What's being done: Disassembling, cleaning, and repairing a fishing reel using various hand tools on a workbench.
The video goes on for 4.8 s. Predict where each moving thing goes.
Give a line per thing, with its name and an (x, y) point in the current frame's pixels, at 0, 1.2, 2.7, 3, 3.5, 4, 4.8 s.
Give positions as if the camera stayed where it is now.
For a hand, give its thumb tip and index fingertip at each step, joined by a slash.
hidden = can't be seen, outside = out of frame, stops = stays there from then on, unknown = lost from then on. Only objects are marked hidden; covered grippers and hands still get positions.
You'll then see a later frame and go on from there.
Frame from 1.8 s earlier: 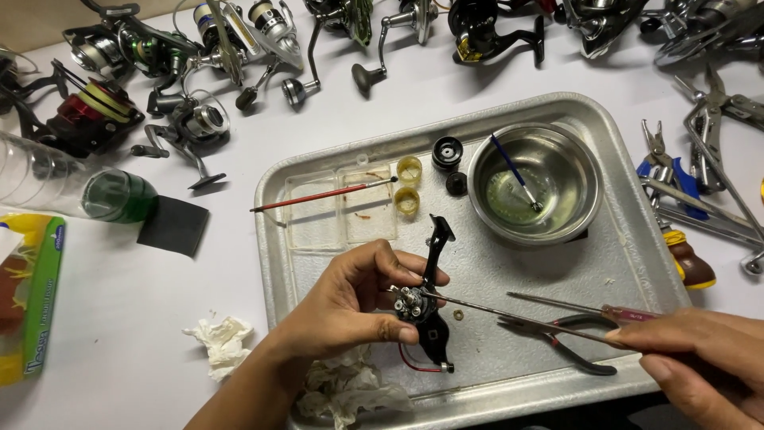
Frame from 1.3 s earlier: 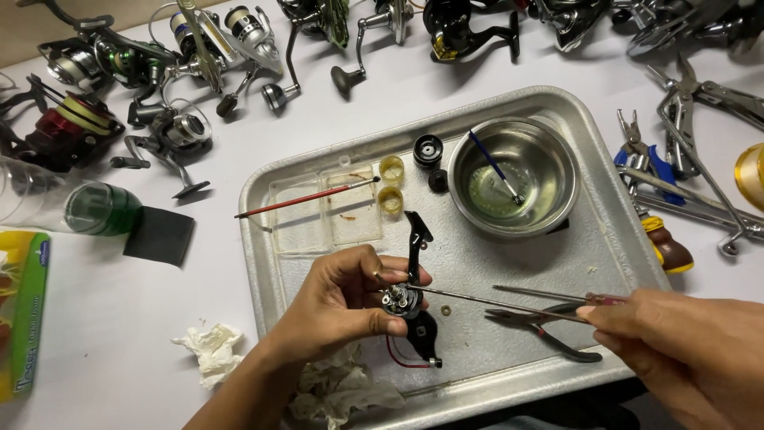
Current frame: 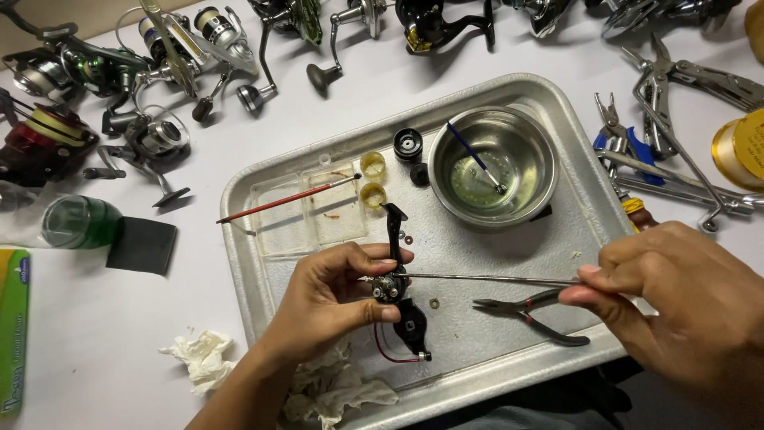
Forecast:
long thin screwdriver: (525, 281) (520, 269) (510, 259) (508, 262) (510, 266) (508, 264) (428, 222)
right hand: (568, 295)/(589, 280) (568, 283)/(576, 270) (534, 261)/(543, 250) (533, 265)/(529, 257) (523, 277)/(525, 255) (524, 263)/(526, 260) (421, 267)/(416, 265)

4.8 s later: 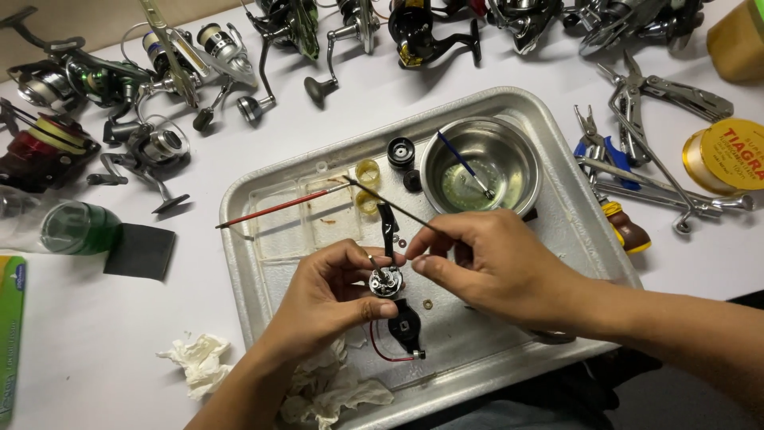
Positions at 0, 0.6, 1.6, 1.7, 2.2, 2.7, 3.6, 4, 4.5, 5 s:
small black fishing reel body: (387, 276) (378, 265) (358, 254) (355, 253) (358, 257) (360, 263) (374, 275) (367, 262) stops
long thin screwdriver: (420, 222) (393, 218) (530, 222) (534, 218) (501, 264) (494, 281) (498, 291) (483, 278) (485, 286) (495, 270)
left hand: (392, 310)/(368, 278) (388, 299)/(366, 269) (333, 264)/(341, 245) (328, 262)/(342, 245) (329, 258)/(357, 244) (333, 265)/(359, 254) (361, 284)/(356, 273) (352, 269)/(352, 263) (356, 278)/(353, 270) (354, 271)/(356, 267)
right hand: (414, 264)/(409, 264) (403, 256)/(408, 258) (567, 245)/(552, 245) (597, 257)/(567, 250) (565, 282)/(537, 256) (555, 297)/(529, 262) (538, 299)/(511, 296) (546, 284)/(504, 268) (533, 297)/(500, 288) (548, 272)/(540, 268)

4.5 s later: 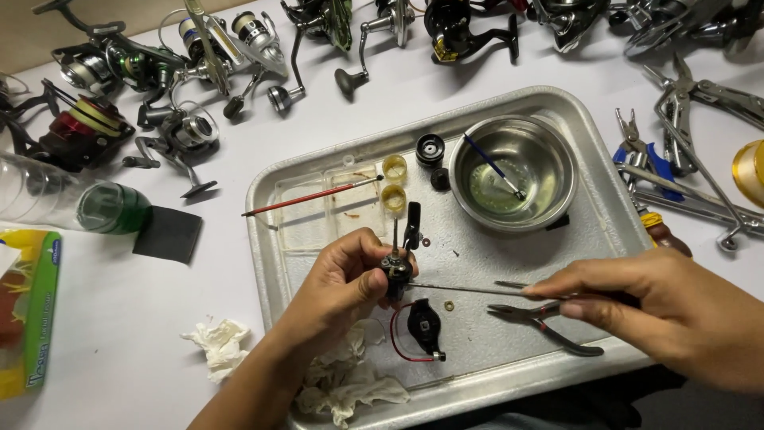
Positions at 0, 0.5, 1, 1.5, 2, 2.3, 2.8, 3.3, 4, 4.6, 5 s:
small black fishing reel body: (399, 268) (394, 265) (397, 265) (394, 261) (391, 258) (391, 257) (400, 248) (425, 239) (443, 239) (436, 239) (441, 247)
long thin screwdriver: (513, 293) (527, 278) (530, 275) (530, 265) (532, 262) (528, 261) (520, 235) (539, 229) (547, 235) (549, 227) (488, 217)
left hand: (383, 277)/(379, 268) (381, 270)/(381, 265) (386, 274)/(383, 263) (382, 268)/(378, 264) (382, 270)/(379, 263) (382, 266)/(376, 260) (397, 260)/(388, 250) (424, 245)/(412, 238) (444, 247)/(432, 240) (438, 251)/(423, 240) (448, 262)/(427, 247)
right hand: (565, 308)/(528, 296) (586, 285)/(576, 279) (580, 278)/(588, 287) (573, 276)/(578, 271) (564, 278)/(590, 261) (562, 273)/(577, 261) (551, 240)/(549, 229) (563, 234)/(569, 225) (561, 238)/(574, 231) (569, 234)/(566, 228) (476, 263)/(476, 264)

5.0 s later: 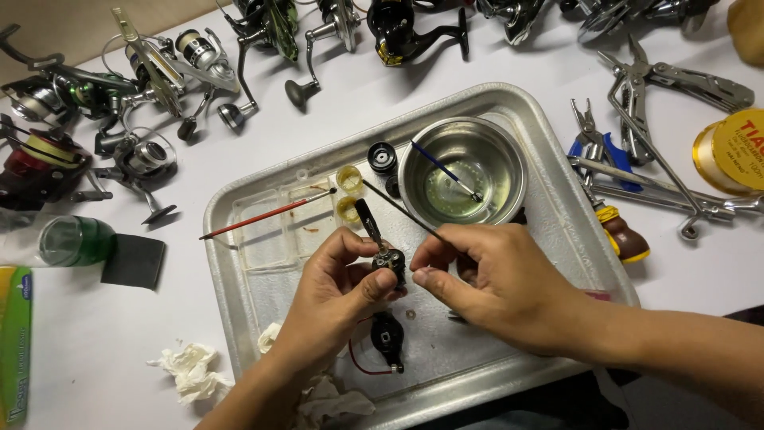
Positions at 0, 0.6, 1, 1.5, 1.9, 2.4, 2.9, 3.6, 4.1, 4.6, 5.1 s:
small black fishing reel body: (387, 259) (382, 260) (368, 252) (329, 241) (330, 241) (327, 248) (317, 256) (326, 263) (313, 269) (303, 267) (295, 266)
long thin screwdriver: (427, 228) (429, 224) (413, 223) (422, 269) (460, 229) (540, 224) (528, 236) (461, 297) (441, 299) (442, 304) (434, 303)
left hand: (392, 276)/(375, 260) (396, 281)/(373, 261) (378, 263)/(362, 252) (328, 241)/(313, 240) (321, 239)/(310, 242) (309, 239)/(322, 236) (291, 239)/(310, 243) (305, 244)/(328, 244) (292, 240)/(324, 252) (275, 244)/(318, 262) (264, 245)/(309, 258)
right hand: (416, 276)/(419, 276) (401, 265)/(404, 269) (389, 258)/(396, 264) (435, 275)/(431, 263) (451, 265)/(461, 268) (595, 268)/(571, 264) (582, 273)/(553, 239) (525, 312)/(491, 278) (489, 312)/(462, 292) (485, 315)/(461, 314) (473, 331)/(464, 295)

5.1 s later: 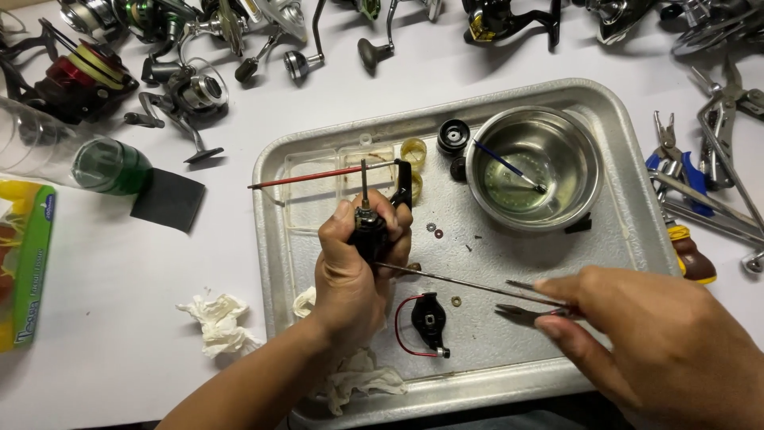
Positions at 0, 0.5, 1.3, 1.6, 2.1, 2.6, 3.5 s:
small black fishing reel body: (371, 232) (383, 235) (388, 236) (393, 237) (402, 239) (410, 241) (407, 235)
long thin screwdriver: (507, 294) (521, 279) (527, 273) (529, 277) (533, 276) (533, 275) (558, 218)
left hand: (343, 203)/(385, 226) (362, 213)/(394, 226) (366, 214)/(401, 227) (356, 217)/(407, 228) (382, 228)/(419, 232) (393, 227)/(426, 234) (388, 236)/(424, 227)
right hand: (550, 329)/(544, 290) (562, 300)/(588, 283) (572, 296)/(597, 282) (582, 292)/(579, 288) (575, 281)/(572, 281) (578, 282)/(568, 281) (548, 279)/(539, 269)

